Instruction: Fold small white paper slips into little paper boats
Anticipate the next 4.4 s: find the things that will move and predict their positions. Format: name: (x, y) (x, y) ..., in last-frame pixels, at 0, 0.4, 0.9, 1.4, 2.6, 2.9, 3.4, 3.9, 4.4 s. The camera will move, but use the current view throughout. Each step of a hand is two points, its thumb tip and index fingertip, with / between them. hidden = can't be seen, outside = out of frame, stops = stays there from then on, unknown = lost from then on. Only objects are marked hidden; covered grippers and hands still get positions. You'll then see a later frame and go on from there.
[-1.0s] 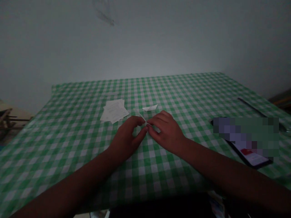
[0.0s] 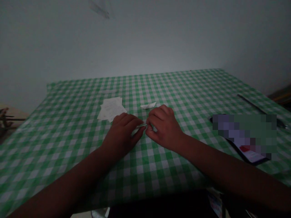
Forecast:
small folded white paper slip: (143, 125) (146, 120) (145, 123) (145, 123) (144, 126) (145, 124) (148, 122) (151, 129) (147, 124)
left hand: (143, 128)/(143, 127) (137, 125)/(137, 126) (141, 127)/(141, 126) (139, 128)/(139, 129) (140, 128)/(139, 130) (140, 128)/(140, 129) (134, 125)/(136, 125) (137, 131)/(141, 131) (140, 129)/(141, 126)
right hand: (149, 126)/(149, 126) (158, 115)/(158, 116) (152, 123)/(152, 125) (152, 124)/(150, 125) (149, 126)/(147, 126) (151, 123)/(150, 124) (162, 109)/(160, 110) (152, 124)/(151, 122) (158, 123)/(155, 124)

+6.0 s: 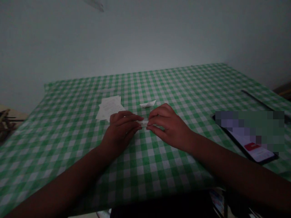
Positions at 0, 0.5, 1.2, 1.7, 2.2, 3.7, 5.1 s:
right hand: (148, 128)/(148, 128) (149, 126)/(148, 126) (156, 124)/(152, 124) (156, 125)/(155, 124) (153, 125)/(152, 124) (153, 123)/(153, 127) (151, 122)/(151, 122)

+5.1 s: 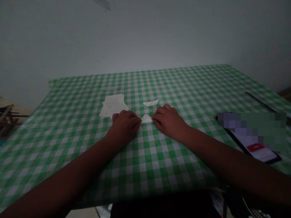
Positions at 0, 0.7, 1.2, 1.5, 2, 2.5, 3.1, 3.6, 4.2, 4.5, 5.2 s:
small folded white paper slip: (146, 119) (147, 125) (154, 132) (154, 129) (149, 123) (148, 121) (149, 125) (149, 125) (150, 128) (149, 129) (147, 125)
left hand: (140, 123)/(141, 123) (143, 135)/(142, 136) (152, 147)/(156, 142) (151, 147)/(156, 141) (147, 138)/(154, 133) (142, 135)/(150, 132) (141, 136)/(151, 131) (144, 135)/(148, 134) (148, 139)/(147, 137) (147, 139)/(148, 134) (145, 128)/(146, 124)
right hand: (153, 121)/(153, 121) (156, 122)/(155, 122) (154, 120)/(155, 122) (157, 117)/(158, 119) (160, 117)/(160, 118) (155, 133)/(153, 134) (159, 133)/(159, 135) (162, 130)/(162, 130) (153, 124)/(152, 118) (152, 128)/(149, 122) (151, 125)/(151, 120)

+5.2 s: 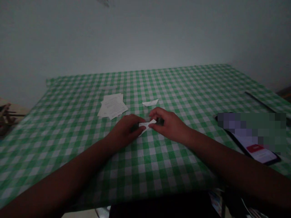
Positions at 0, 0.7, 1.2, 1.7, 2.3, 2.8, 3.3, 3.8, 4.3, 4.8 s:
small folded white paper slip: (146, 125) (145, 114) (145, 113) (145, 121) (144, 120) (145, 127) (146, 127) (147, 127) stops
left hand: (144, 129)/(145, 125) (140, 119)/(136, 119) (137, 118)/(135, 116) (138, 119)/(138, 120) (137, 120)/(139, 121) (143, 130)/(144, 128) (145, 131)/(145, 132) (142, 129)/(143, 129) (145, 131)/(145, 130) (145, 131)/(146, 132)
right hand: (151, 126)/(150, 120) (153, 113)/(155, 112) (153, 117)/(152, 112) (152, 119)/(151, 118) (153, 121)/(149, 116) (149, 127)/(148, 130) (151, 129)/(148, 131) (161, 117)/(159, 120) (153, 128)/(152, 130) (153, 128)/(151, 130)

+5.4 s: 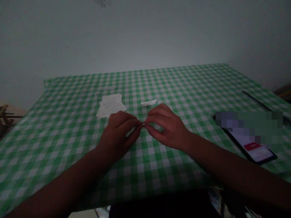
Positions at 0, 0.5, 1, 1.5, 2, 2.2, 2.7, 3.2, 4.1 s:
small folded white paper slip: (144, 125) (143, 118) (142, 114) (145, 120) (145, 127) (145, 126) (146, 124) (143, 126) (137, 120)
left hand: (140, 127)/(141, 126) (141, 129)/(142, 123) (136, 123)/(137, 123) (138, 128)/(139, 124) (142, 130)/(144, 129) (141, 130)/(143, 129) (139, 129)/(142, 130) (140, 129)/(143, 131) (137, 122)/(134, 123)
right hand: (148, 127)/(145, 125) (150, 120)/(148, 122) (156, 117)/(151, 111) (152, 117)/(152, 119) (147, 128)/(147, 130) (148, 129)/(145, 129) (156, 121)/(154, 123) (147, 129)/(146, 131) (155, 121)/(156, 125)

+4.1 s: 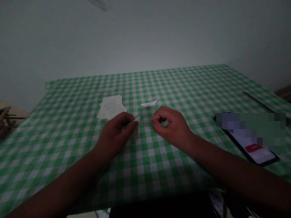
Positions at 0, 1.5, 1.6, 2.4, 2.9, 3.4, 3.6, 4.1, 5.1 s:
small folded white paper slip: (137, 121) (144, 126) (144, 127) (145, 127) (145, 121) (144, 123) (145, 125) (144, 127) (147, 127)
left hand: (137, 123)/(134, 124) (139, 125)/(140, 120) (142, 128)/(139, 121) (143, 130)/(142, 125) (140, 129)/(139, 121) (139, 125)/(136, 122) (140, 127)/(138, 121) (141, 125)/(141, 122) (138, 126)/(142, 126)
right hand: (155, 123)/(156, 126) (145, 141)/(139, 116) (145, 141)/(139, 116) (146, 140)/(139, 116) (148, 131)/(146, 109) (149, 124)/(148, 114) (149, 125)/(147, 118) (149, 125)/(149, 120) (154, 124)/(154, 124)

